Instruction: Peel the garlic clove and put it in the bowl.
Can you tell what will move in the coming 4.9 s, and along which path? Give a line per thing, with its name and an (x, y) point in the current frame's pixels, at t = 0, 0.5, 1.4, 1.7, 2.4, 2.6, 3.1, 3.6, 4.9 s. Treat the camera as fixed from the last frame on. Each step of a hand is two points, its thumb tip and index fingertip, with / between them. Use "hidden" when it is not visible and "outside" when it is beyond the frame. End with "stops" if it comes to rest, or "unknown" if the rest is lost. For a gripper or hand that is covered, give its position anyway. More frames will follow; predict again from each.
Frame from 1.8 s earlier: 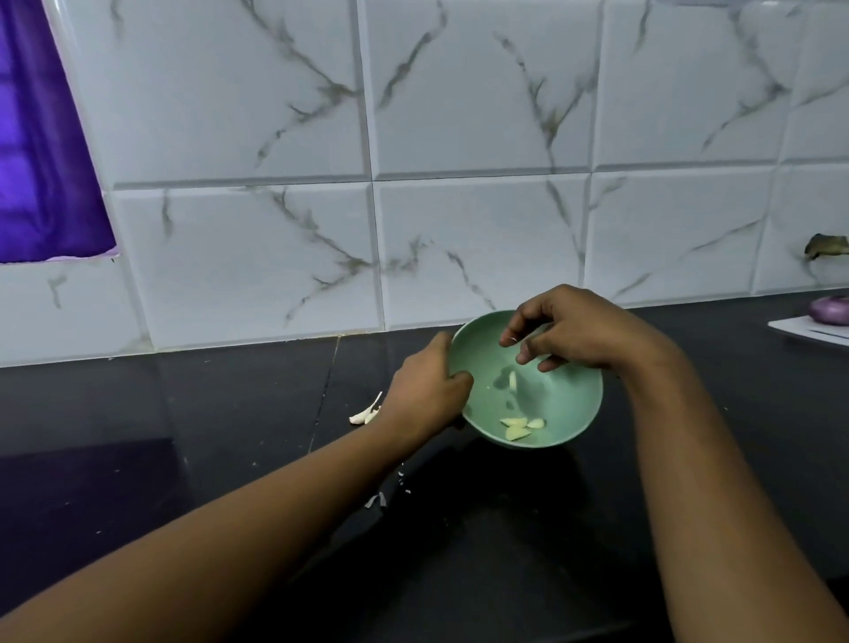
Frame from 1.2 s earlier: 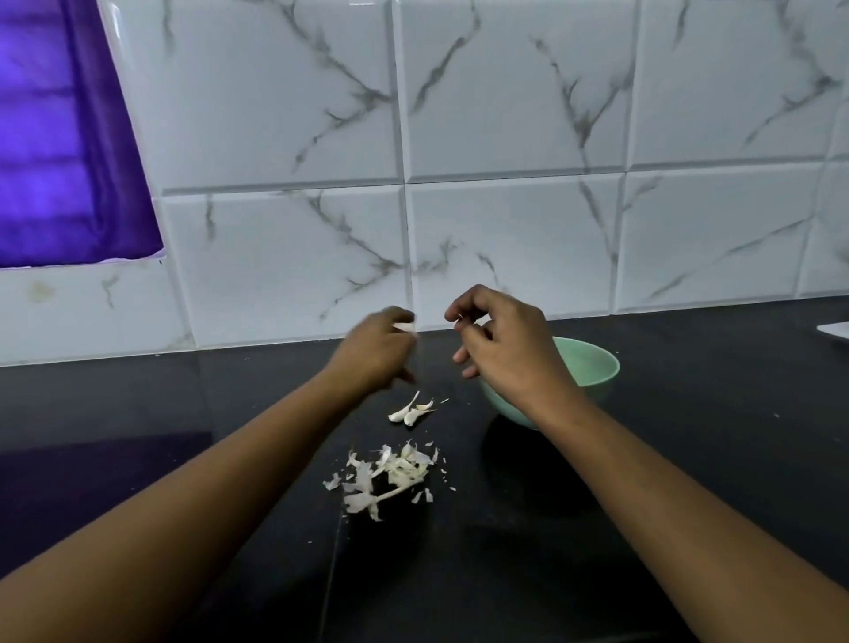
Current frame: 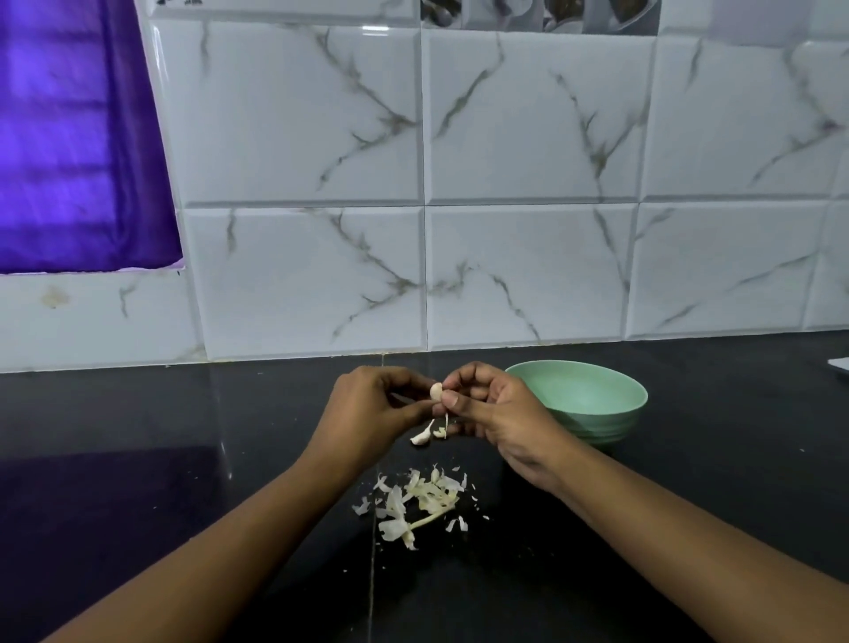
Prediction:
garlic clove with long papery tip: (436, 392) (436, 384) (445, 403) (447, 395) (416, 388) (419, 388) (441, 387) stops
left hand: (445, 407)/(445, 392) (440, 395)/(442, 380) (449, 411)/(446, 397) (444, 411)/(456, 389) (419, 401)/(431, 387) (424, 404)/(426, 394) (444, 400)/(447, 394) (443, 399)/(450, 391) (438, 392)/(446, 381)
right hand: (439, 400)/(445, 390) (441, 387)/(434, 392) (442, 403)/(449, 408) (440, 391)/(451, 400) (429, 444)/(445, 437) (435, 407)/(447, 396) (443, 387)/(452, 381) (446, 388)/(454, 389) (444, 389)/(444, 389)

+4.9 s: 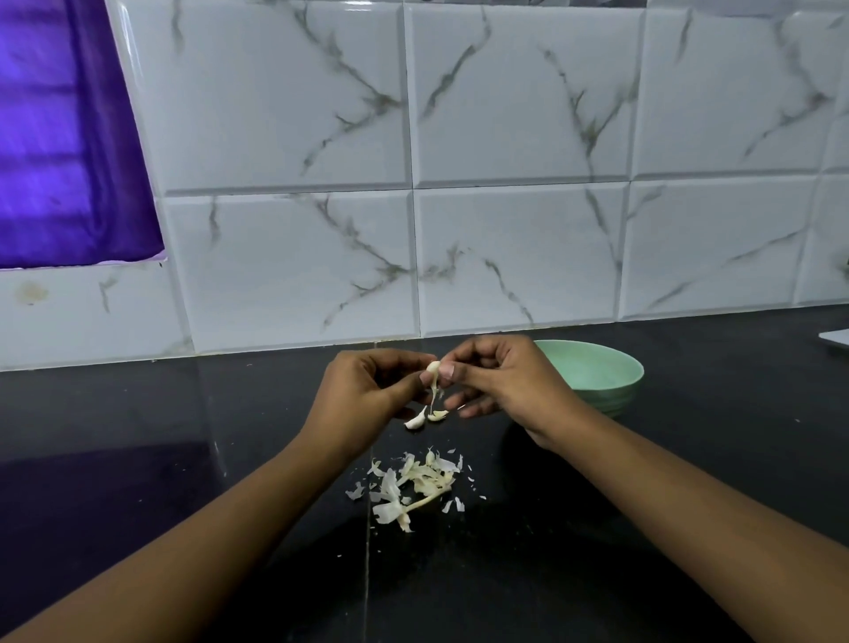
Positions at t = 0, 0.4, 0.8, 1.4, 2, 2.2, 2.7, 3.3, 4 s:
garlic clove with long papery tip: (434, 369) (440, 372) (436, 366) (441, 368) (411, 356) (422, 358) (435, 367) (443, 375) (420, 353)
left hand: (430, 373)/(439, 362) (440, 376)/(446, 362) (431, 370)/(440, 359) (438, 373)/(444, 358) (409, 359)/(413, 352) (419, 364)/(423, 355) (437, 372)/(439, 363) (448, 380)/(447, 368) (418, 361)/(425, 354)
right hand: (437, 370)/(437, 370) (446, 369)/(444, 376) (448, 352)/(439, 365) (440, 358)/(443, 371) (441, 383)/(441, 375) (442, 359)/(431, 368) (432, 369)/(437, 372) (437, 376)/(449, 381) (447, 357)/(449, 387)

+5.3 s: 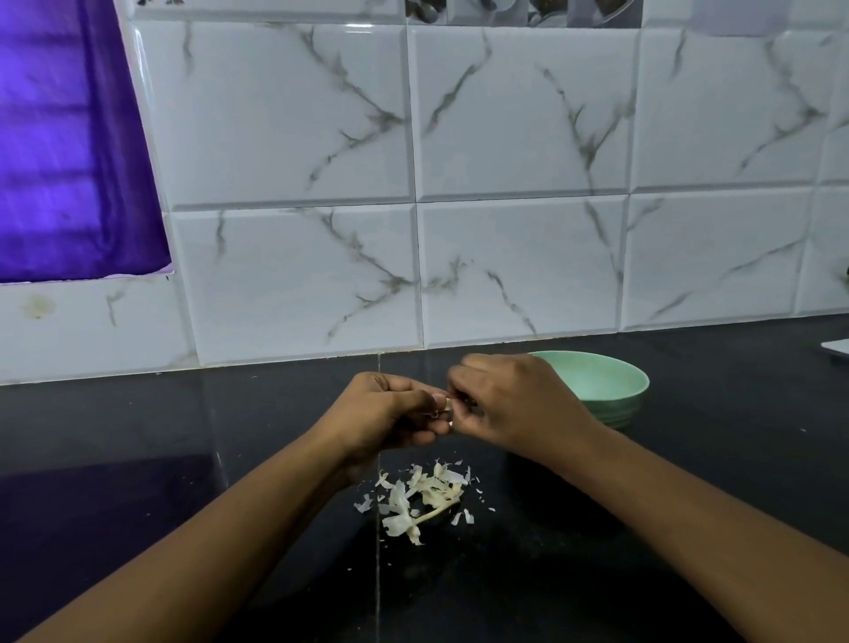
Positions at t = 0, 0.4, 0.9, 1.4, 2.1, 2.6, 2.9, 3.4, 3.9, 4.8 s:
garlic clove with long papery tip: (446, 402) (440, 385) (436, 383) (436, 380) (439, 378) (447, 390) (433, 388) (438, 385) (434, 385) (444, 378)
left hand: (441, 402)/(453, 408) (447, 396)/(451, 390) (437, 385)/(445, 371) (433, 383)/(437, 371) (439, 382)/(439, 377) (445, 394)/(451, 390) (435, 389)/(432, 380) (428, 384)/(434, 378) (435, 382)/(437, 383) (443, 388)/(440, 383)
right hand: (455, 398)/(466, 399) (455, 399)/(463, 399) (456, 373)/(458, 381) (445, 391)/(445, 386) (453, 392)/(459, 392) (486, 339)/(489, 346) (447, 401)/(464, 405) (439, 399)/(440, 384) (440, 387)/(441, 395) (453, 382)/(447, 375)

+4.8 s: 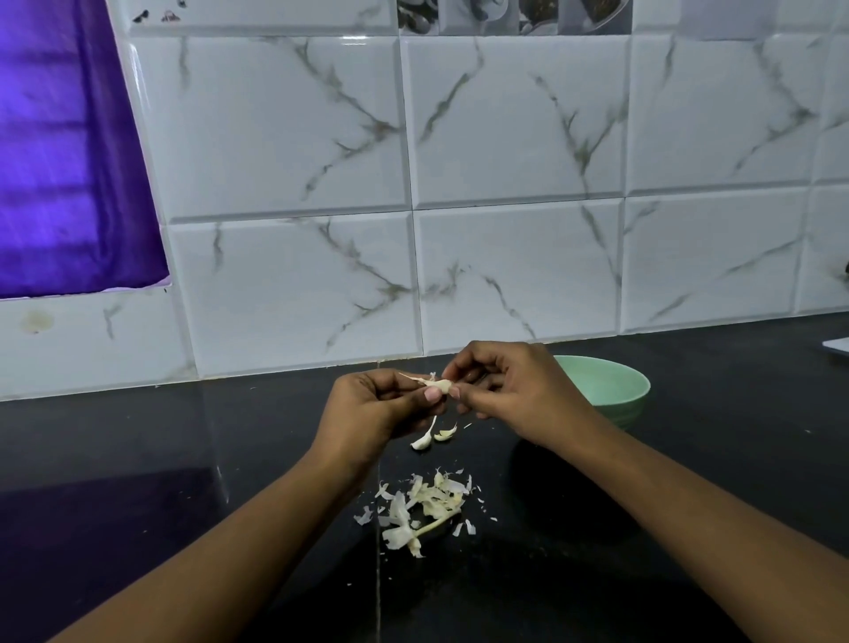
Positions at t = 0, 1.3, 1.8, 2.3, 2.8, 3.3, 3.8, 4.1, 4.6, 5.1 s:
left hand: (441, 396)/(438, 392) (445, 395)/(439, 383) (444, 390)/(438, 370) (451, 399)/(452, 382) (440, 395)/(441, 382) (448, 399)/(447, 387) (433, 387)/(437, 374) stops
right hand: (452, 390)/(445, 384) (443, 385)/(449, 374) (445, 385)/(456, 368) (449, 394)/(469, 362) (439, 390)/(444, 391) (440, 398)/(454, 401) (458, 368)/(453, 388) (446, 391)/(458, 380) (451, 384)/(450, 392) (440, 390)/(456, 393)

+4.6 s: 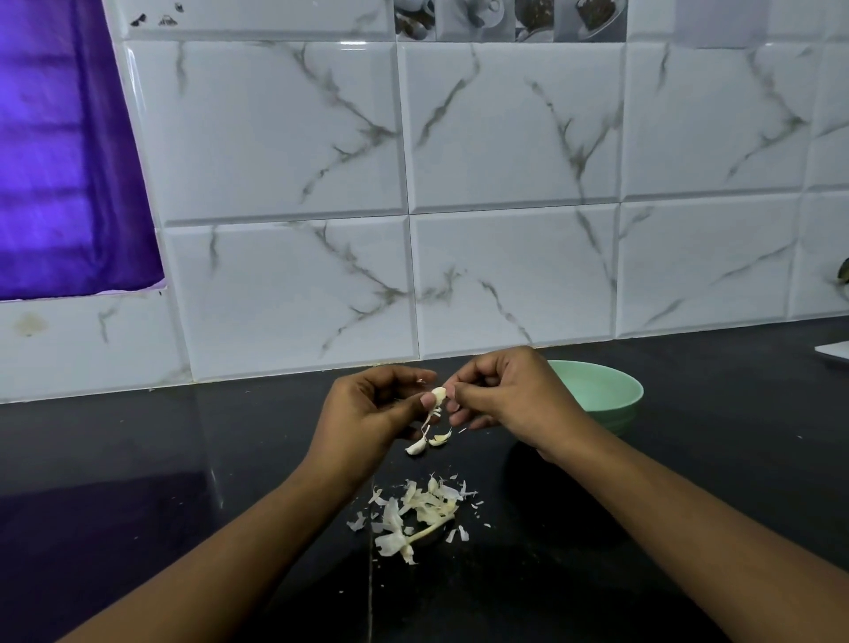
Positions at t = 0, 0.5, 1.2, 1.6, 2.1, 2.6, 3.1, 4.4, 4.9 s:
left hand: (433, 400)/(436, 379) (436, 400)/(435, 384) (433, 401)/(434, 392) (432, 407)/(436, 406) (425, 374)/(440, 373) (431, 394)/(437, 379) (421, 394)/(426, 378) (432, 393)/(432, 398) (440, 405)/(438, 410)
right hand: (445, 389)/(444, 397) (433, 396)/(450, 399) (443, 396)/(438, 391) (451, 402)/(455, 411) (451, 402)/(454, 400) (440, 390)/(450, 395) (438, 415)/(451, 425) (445, 391)/(449, 378) (451, 411)/(456, 403)

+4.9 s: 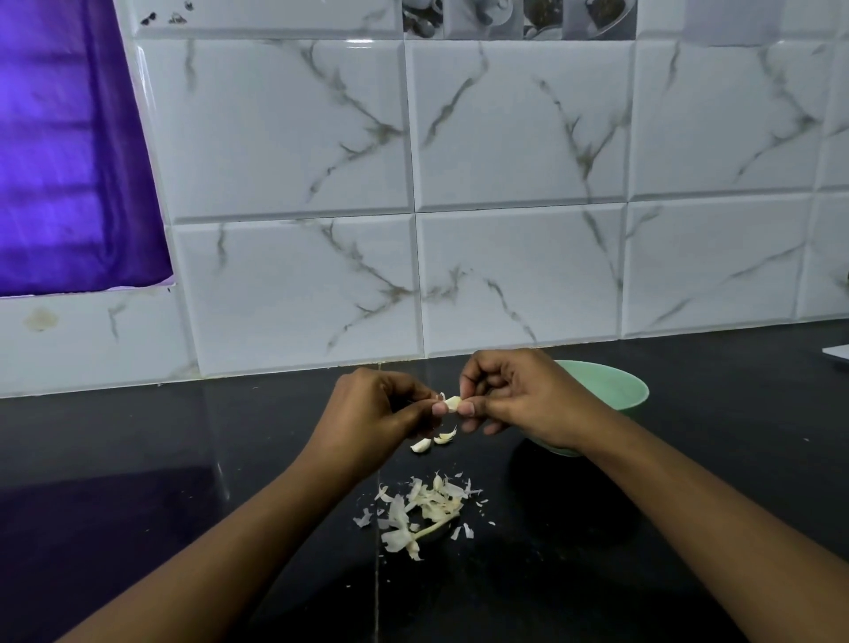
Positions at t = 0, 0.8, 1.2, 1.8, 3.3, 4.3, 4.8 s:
garlic clove with long papery tip: (452, 403) (441, 388) (446, 394) (451, 398) (436, 387) (445, 387) (444, 392)
left hand: (446, 404)/(444, 409) (430, 393)/(437, 398) (439, 394)/(443, 393) (451, 410)/(455, 395) (426, 391)/(421, 390) (448, 398)/(447, 388) (447, 402)/(446, 392)
right hand: (458, 410)/(463, 402) (469, 405)/(458, 388) (450, 402)/(450, 388) (455, 402)/(451, 394) (450, 388)/(463, 407) (445, 392)/(445, 379) (449, 391)/(448, 375)

